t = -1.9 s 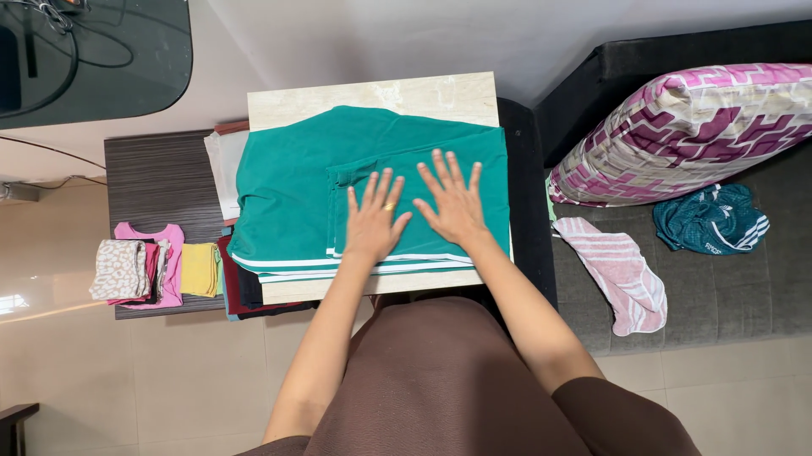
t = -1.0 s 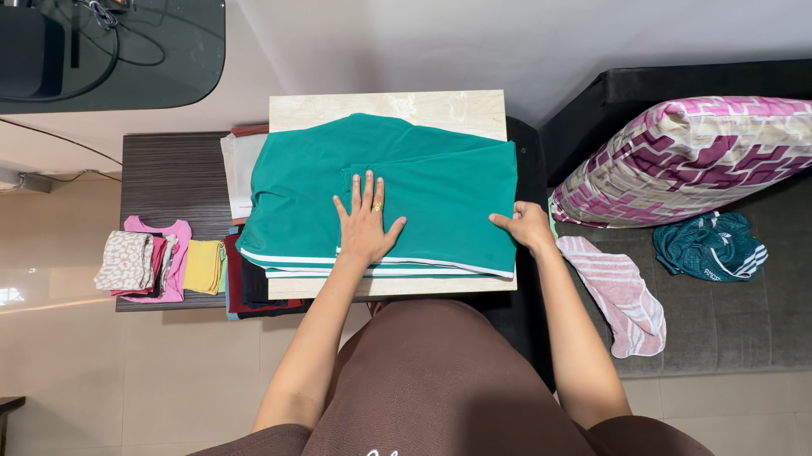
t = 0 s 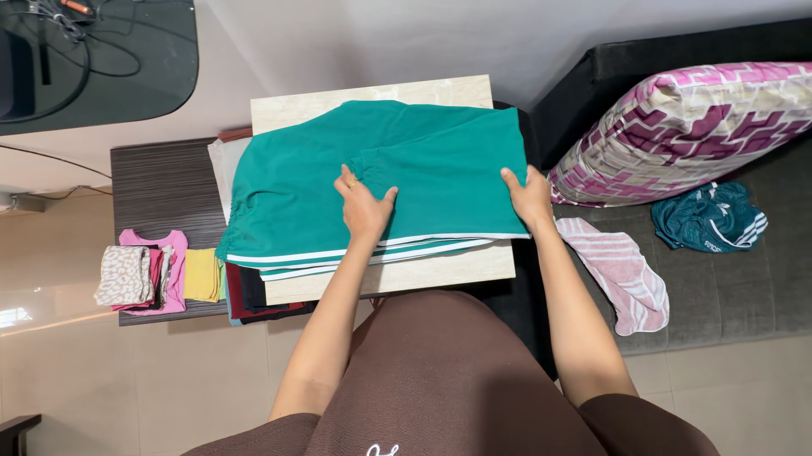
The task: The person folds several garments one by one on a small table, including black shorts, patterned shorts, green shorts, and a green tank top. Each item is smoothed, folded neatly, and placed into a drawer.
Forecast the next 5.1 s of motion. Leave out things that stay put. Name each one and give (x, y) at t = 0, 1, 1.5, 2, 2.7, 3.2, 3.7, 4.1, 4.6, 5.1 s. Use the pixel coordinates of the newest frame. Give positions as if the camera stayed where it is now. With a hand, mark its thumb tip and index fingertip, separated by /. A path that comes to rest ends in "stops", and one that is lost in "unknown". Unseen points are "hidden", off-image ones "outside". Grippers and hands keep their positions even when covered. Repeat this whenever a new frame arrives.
teal shorts with white stripes: (378, 187) (384, 191) (393, 185) (381, 192) (398, 192) (333, 195) (331, 191) (323, 200) (320, 213) (327, 217)
left hand: (397, 193)/(344, 168) (447, 157)/(411, 121) (403, 181)/(370, 151) (402, 192)/(375, 159) (436, 205)/(418, 172) (411, 274)/(408, 249) (410, 277)/(407, 264) (390, 292)/(391, 283) (294, 221)/(254, 193) (266, 226)/(262, 232)
right hand: (502, 172)/(514, 174) (436, 252)/(438, 220) (480, 228)/(476, 228) (528, 197)/(515, 209) (493, 197)/(486, 134) (275, 246)/(279, 174) (246, 235)/(258, 175) (250, 236)/(240, 195) (306, 218)/(304, 180) (343, 274)/(345, 227)

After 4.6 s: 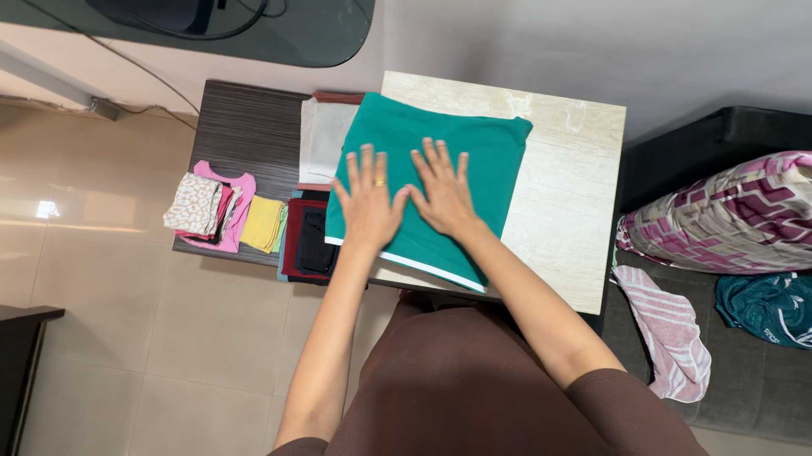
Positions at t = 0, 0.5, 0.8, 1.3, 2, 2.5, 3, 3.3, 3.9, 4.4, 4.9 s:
teal shorts with white stripes: (429, 187) (430, 192) (440, 163) (488, 149) (482, 156) (468, 178) (437, 235) (409, 294) (239, 301) (208, 276) (201, 233)
left hand: (407, 189)/(377, 153) (367, 188)/(355, 193) (400, 162)/(389, 145) (519, 246)/(515, 206) (484, 228)/(480, 191) (435, 233)/(386, 216) (413, 292)/(398, 261) (369, 354)/(345, 294) (193, 345)/(204, 311) (170, 302)/(187, 284) (169, 251)/(175, 225)
right hand: (409, 190)/(416, 151) (435, 252)/(448, 207) (479, 203)/(485, 170) (560, 176)/(534, 167) (541, 198)/(555, 199) (517, 231)/(510, 226) (526, 287)/(509, 274) (480, 308)/(470, 300) (276, 322)/(293, 265) (245, 293)/(262, 247) (262, 227)/(270, 230)

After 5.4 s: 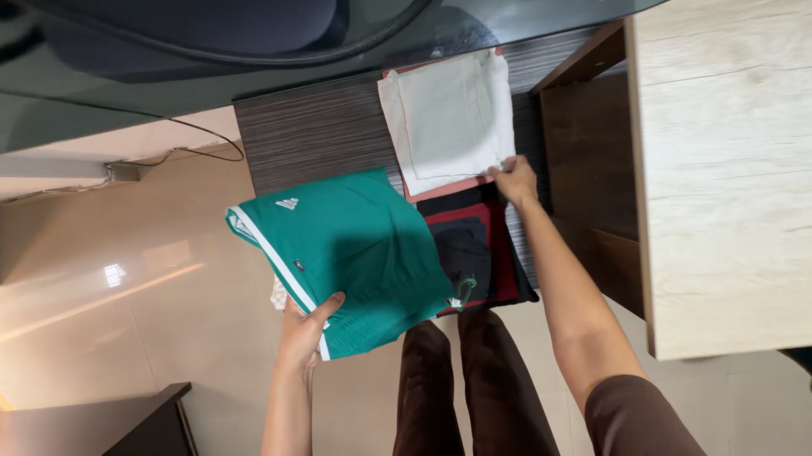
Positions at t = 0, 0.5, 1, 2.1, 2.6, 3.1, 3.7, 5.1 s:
teal shorts with white stripes: (349, 260) (345, 226) (331, 222) hidden hidden (466, 174) (466, 174) hidden
folded white and pink clothes stack: (448, 123) (445, 108) (448, 99) (442, 162) (443, 115) (432, 111) (434, 119) (429, 169)
left hand: (341, 297)/(321, 262) (343, 268)/(324, 242) (333, 259)/(314, 232) (359, 166)/(392, 159) (393, 139)/(376, 119) (398, 163)/(393, 159) (397, 172)/(397, 169) (578, 260)/(599, 219)
right hand: (489, 169)/(509, 159) (470, 136)/(497, 133) (470, 89)/(465, 85) (500, 157)/(478, 149) (494, 130)/(490, 113) (476, 132)/(482, 117) (479, 142)/(492, 125) (691, 283)/(736, 264)

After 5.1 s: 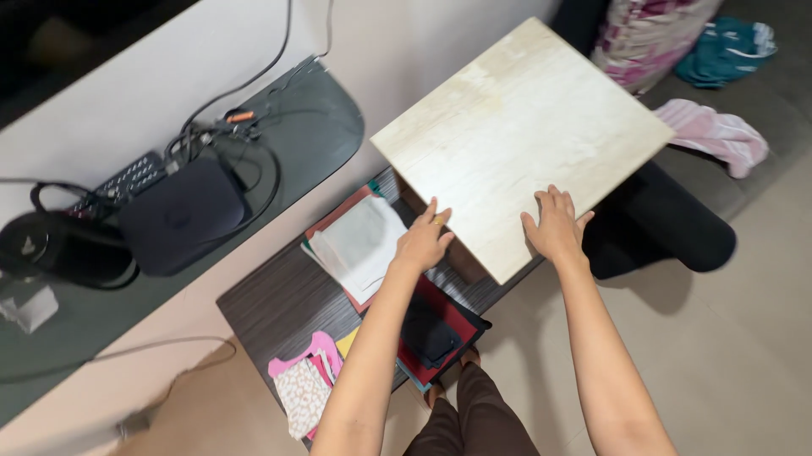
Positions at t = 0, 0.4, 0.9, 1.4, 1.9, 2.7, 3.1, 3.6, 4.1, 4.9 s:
light green tank top: hidden hidden (594, 129) (594, 129) (594, 129) (594, 129) (596, 124) (586, 127) (665, 58) outside
left hand: (453, 235)/(451, 209) (455, 247)/(453, 224) (471, 218)/(446, 210) (491, 216)/(464, 205) (581, 146)/(543, 136) (635, 125)/(618, 117) (621, 132)/(609, 121) (607, 129)/(605, 120) (662, 83)/(635, 68) outside
right hand: (524, 216)/(539, 194) (544, 246)/(551, 215) (565, 238)/(554, 224) (598, 221)/(585, 220) (648, 148)/(637, 147) (652, 133)/(647, 132) (609, 136)/(609, 130) (599, 131)/(595, 133) (694, 27)/(681, 32) outside/(670, 3)

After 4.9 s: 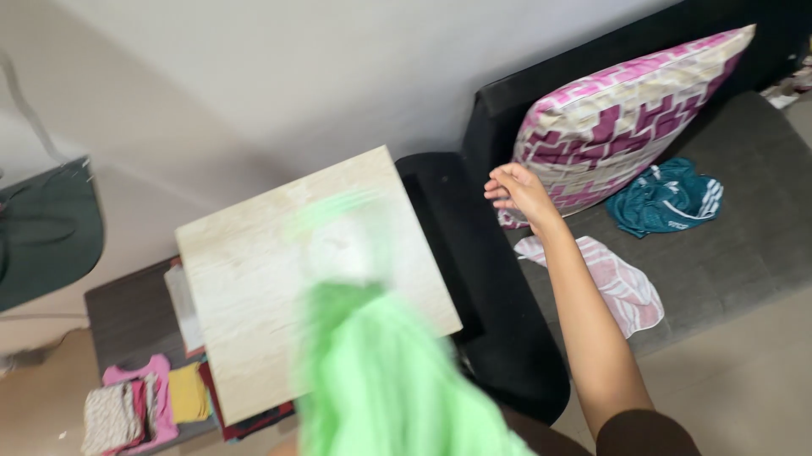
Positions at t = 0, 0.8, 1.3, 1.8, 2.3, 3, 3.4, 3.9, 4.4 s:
light green tank top: (387, 374) (331, 270) (314, 269) (308, 304) (264, 238) (243, 254) (197, 269) (167, 294) (180, 290)
left hand: (507, 379)/(521, 351) (268, 255)/(305, 255) (249, 303)/(223, 296) (301, 272)/(286, 229) (162, 216)/(151, 239) (124, 271)/(110, 287) (25, 344)/(9, 345) outside (34, 382)/outside
right hand: (498, 173)/(493, 178) (353, 272)/(349, 265) (380, 229)/(383, 237) (272, 260)/(282, 252) (357, 208)/(350, 198) (301, 177)/(296, 177) (234, 159)/(240, 168) (219, 158)/(222, 161) (297, 161)/(277, 177)

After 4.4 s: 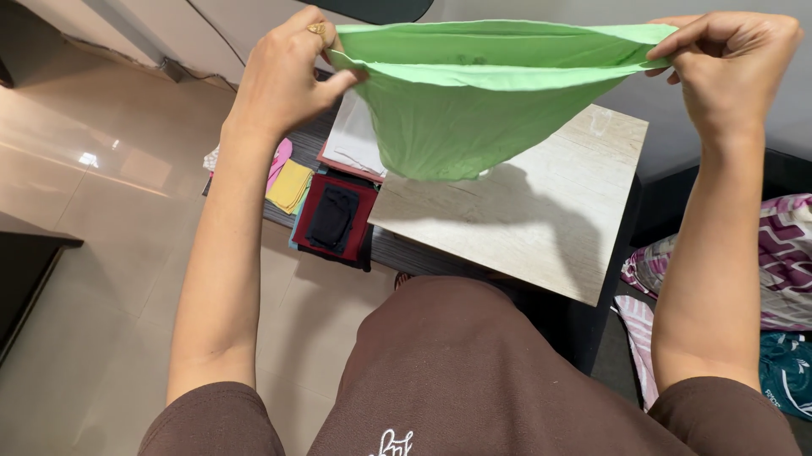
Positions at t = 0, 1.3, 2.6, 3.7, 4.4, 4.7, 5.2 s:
light green tank top: (476, 91) (496, 83) (532, 83) (487, 181) (480, 201) (483, 191) (492, 151)
left hand: (356, 72)/(329, 56) (359, 39)/(377, 21) (400, 120)/(408, 105) (390, 228)/(398, 224) (386, 228)/(390, 222) (382, 209)/(386, 204) (405, 95)/(405, 81)
right hand: (681, 55)/(658, 56) (696, 51)/(709, 40) (665, 165)/(656, 159) (554, 271)/(551, 261) (560, 279)/(559, 274) (573, 260)/(571, 251) (600, 140)/(607, 128)

